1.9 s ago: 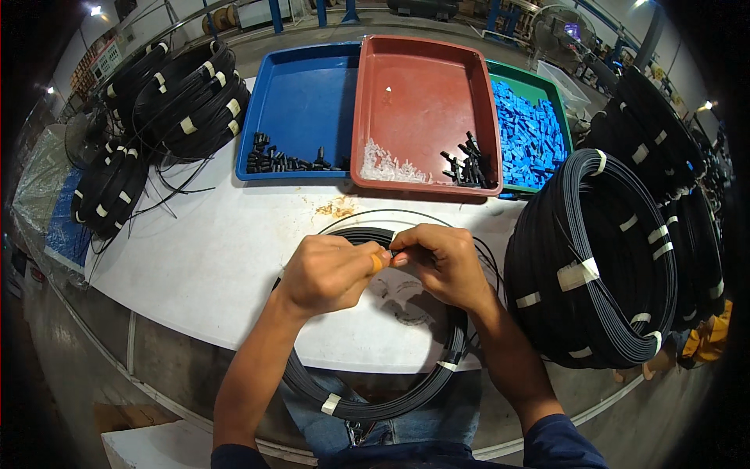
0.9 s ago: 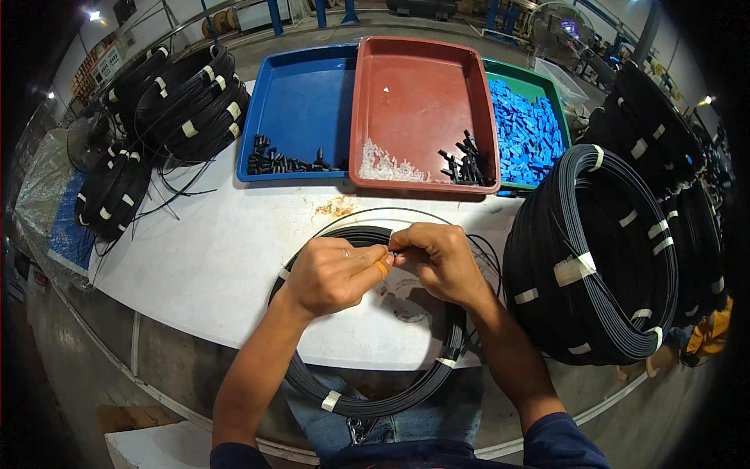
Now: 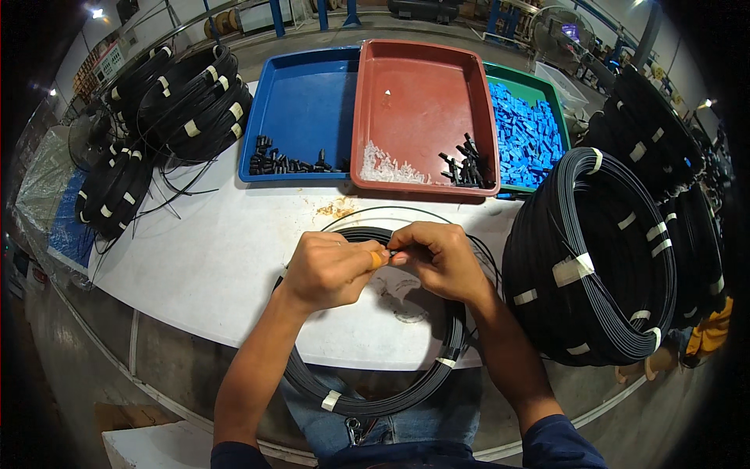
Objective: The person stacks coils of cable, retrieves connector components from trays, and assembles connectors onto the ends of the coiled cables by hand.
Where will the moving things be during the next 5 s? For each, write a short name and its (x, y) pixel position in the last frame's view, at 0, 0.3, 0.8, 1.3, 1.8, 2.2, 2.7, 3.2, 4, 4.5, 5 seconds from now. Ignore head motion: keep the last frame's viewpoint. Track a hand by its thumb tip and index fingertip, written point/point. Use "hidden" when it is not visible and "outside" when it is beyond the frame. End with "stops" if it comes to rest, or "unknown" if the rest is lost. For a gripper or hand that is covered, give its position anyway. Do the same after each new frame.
taped black cable coil: (369, 321) (369, 323) (370, 321) (368, 322) (370, 323) (367, 320) (368, 321) (288, 370) (352, 365) (364, 347) (364, 340)
blue and black cable connector: hidden hidden hidden hidden hidden (376, 240) (390, 237) (364, 333) (443, 343) (477, 345) hidden
left hand: (377, 260)/(373, 261) (379, 263)/(379, 255) (383, 259)/(374, 262) (380, 263)/(377, 263) (386, 262)/(379, 264) (313, 268)/(286, 225) (307, 390)/(295, 363) (238, 439)/(230, 438) (337, 420)/(350, 447) (367, 400)/(379, 415) (323, 420)/(309, 397)
right hand: (393, 259)/(395, 245) (393, 258)/(395, 246) (396, 259)/(397, 246) (396, 255)/(395, 243) (399, 255)/(396, 243) (401, 244)/(401, 228) (402, 255)/(399, 225) (321, 266)/(302, 201) (477, 355)/(449, 299) (443, 208)/(450, 182) (355, 209)/(353, 204)

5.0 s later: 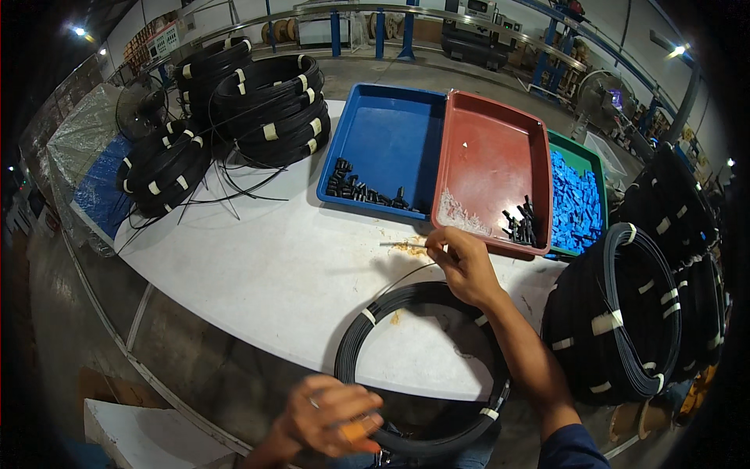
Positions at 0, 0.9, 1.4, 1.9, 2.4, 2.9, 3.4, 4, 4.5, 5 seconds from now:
taped black cable coil: (422, 369) (421, 348) (425, 368) (425, 367) (431, 368) (431, 369) (431, 369) (436, 367) (437, 367) (449, 348)
small black connector boot: hidden (347, 175) (413, 192) (430, 241) (442, 251) (445, 257) (449, 267) (460, 274) hidden hidden
left hand: (382, 438)/(378, 416) (341, 191)/(343, 188) (409, 192)/(410, 170) (430, 248)/(429, 225) (437, 257)/(437, 233) (441, 263)/(443, 241) (443, 272)/(447, 250) (446, 273)/(444, 261) (480, 229)/(483, 219) (505, 221)/(507, 214)
right hand: (434, 251)/(434, 247) (435, 276)/(435, 268) (465, 252)/(460, 244) (483, 254)/(488, 252) (482, 264)/(488, 265) (480, 267)/(485, 268) (473, 272)/(478, 273) (458, 281)/(458, 270) (452, 285)/(453, 278) (452, 289)/(453, 283)

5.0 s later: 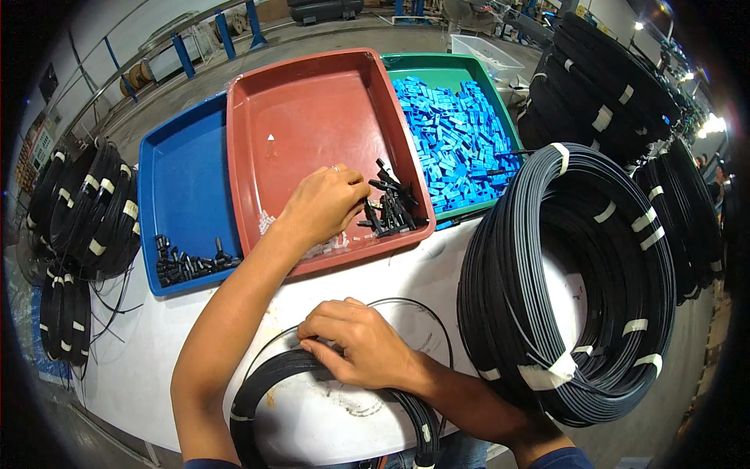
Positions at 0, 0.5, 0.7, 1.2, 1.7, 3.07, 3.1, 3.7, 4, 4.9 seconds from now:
taped black cable coil: (334, 420) (333, 432) (332, 435) (335, 427) (337, 432) (337, 435) (336, 435) (336, 433) (336, 434) (334, 440)
small black connector boot: hidden hidden hidden (329, 315) (330, 316) hidden hidden hidden hidden (316, 324)
black connector body: (375, 184) (345, 166) (281, 214) (260, 291) (263, 295) (292, 331) (291, 330) (287, 329) (277, 330) (280, 334)
left hand: (361, 203)/(361, 193) (331, 180)/(332, 161) (291, 222)/(288, 210) (252, 287)/(246, 267) (272, 299)/(255, 274) (286, 330)/(281, 308) (284, 328)/(281, 307) (295, 329)/(279, 304) (297, 328)/(263, 296) (294, 334)/(275, 337)
right hand: (309, 347)/(306, 338) (307, 343)/(303, 335) (307, 338)/(305, 330) (310, 328)/(307, 320) (317, 324)/(312, 317) (324, 324)/(316, 315) (323, 324)/(316, 315) (323, 318)/(319, 312) (320, 319)/(315, 313) (318, 326)/(313, 323)

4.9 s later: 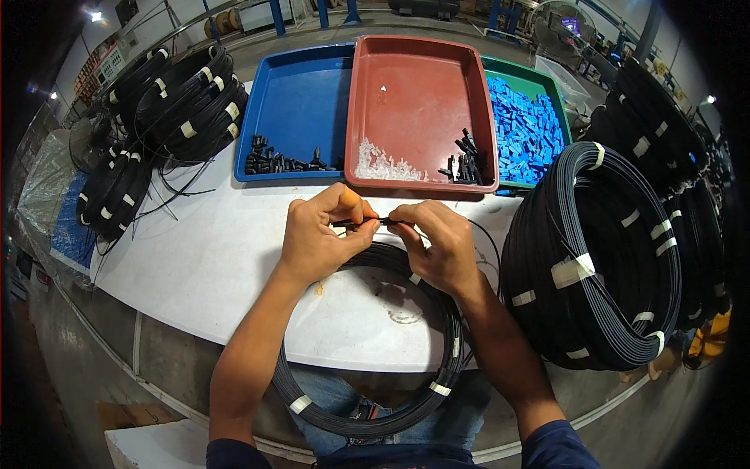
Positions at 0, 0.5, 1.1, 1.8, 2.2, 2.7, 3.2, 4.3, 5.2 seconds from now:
small black connector boot: (396, 222) (396, 221) (396, 220) (397, 222) (398, 223) hidden hidden (410, 209) (396, 219)
black connector body: (363, 222) (371, 230) (377, 220) (380, 230) (376, 223) (370, 226) (360, 239) (390, 209) (375, 221)
small clear plastic cap: hidden hidden hidden hidden hidden hidden hidden (362, 193) (354, 224)
left hand: (374, 226)/(359, 220) (380, 232)/(377, 217) (378, 225)/(375, 217) (381, 229)/(384, 222) (371, 231)/(370, 211) (357, 222)/(361, 196) (356, 160)/(362, 148) (358, 196)/(357, 188) (346, 228)/(344, 206)
right hand: (394, 227)/(396, 217) (400, 234)/(392, 232) (402, 227)/(402, 217) (398, 233)/(398, 218) (402, 229)/(399, 217) (410, 242)/(375, 221) (398, 247)/(372, 227) (418, 218)/(405, 203) (400, 224)/(389, 215)

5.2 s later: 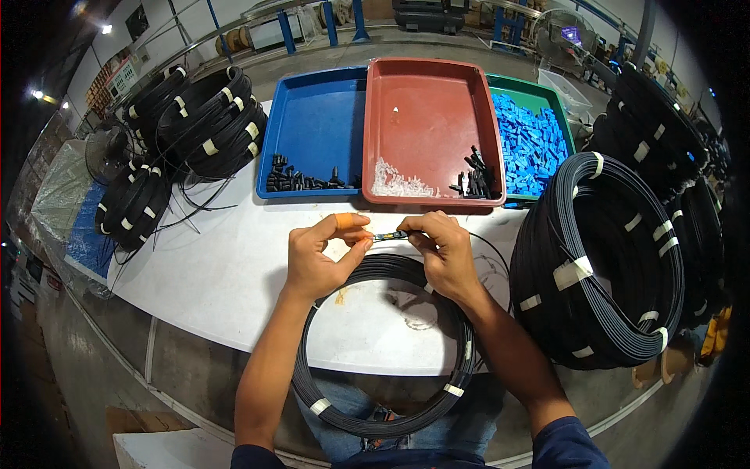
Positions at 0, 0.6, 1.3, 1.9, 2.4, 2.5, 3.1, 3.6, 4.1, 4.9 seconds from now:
taped black cable coil: (383, 346) (382, 345) (382, 345) (388, 331) (393, 321) (394, 320) (392, 323) (392, 326) (397, 323) (425, 304)
black connector body: (391, 236) (391, 242) (390, 256) (400, 233) (411, 229) (413, 229) (412, 227) (404, 228) (401, 230) (398, 228)
small clear plastic cap: (371, 238) (377, 243) (372, 264) (387, 235) (397, 231) (399, 230) (398, 229) (386, 227) hidden hidden
left hand: (364, 242)/(362, 222) (371, 249)/(369, 240) (378, 272)/(371, 239) (393, 236)/(383, 215) (403, 236)/(395, 208) (403, 234)/(396, 208) (403, 235)/(395, 215) (396, 238)/(394, 213) (403, 180)/(399, 157) (507, 172)/(519, 169)
right hand: (414, 238)/(404, 230) (423, 243)/(410, 233) (414, 253)/(403, 247) (427, 237)/(415, 226) (435, 232)/(426, 219) (436, 233)/(426, 220) (438, 236)/(425, 220) (430, 236)/(416, 217) (412, 238)/(408, 223) (406, 252)/(402, 234)

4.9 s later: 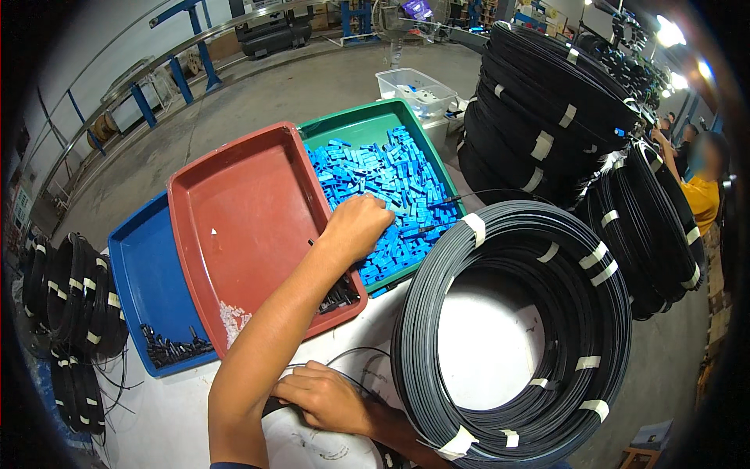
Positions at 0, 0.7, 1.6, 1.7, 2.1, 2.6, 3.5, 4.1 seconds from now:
taped black cable coil: (326, 443) (312, 457) stops
blue connector housing: hidden (220, 356) (243, 389) (244, 390) (247, 393) (246, 393) (245, 389) (260, 396)
left hand: (367, 234)/(380, 223) (228, 355)/(216, 348) (254, 393)/(237, 387) (255, 394)/(238, 388) (259, 397)/(242, 392) (257, 398)/(240, 391) (257, 394)/(244, 385) (272, 405)/(258, 392)
right hand: (287, 400)/(272, 389) (290, 382)/(270, 377) (299, 382)/(265, 385) (303, 381)/(267, 386) (305, 383)/(267, 388) (301, 385)/(264, 389) (299, 383)/(264, 386) (292, 387)/(273, 385)

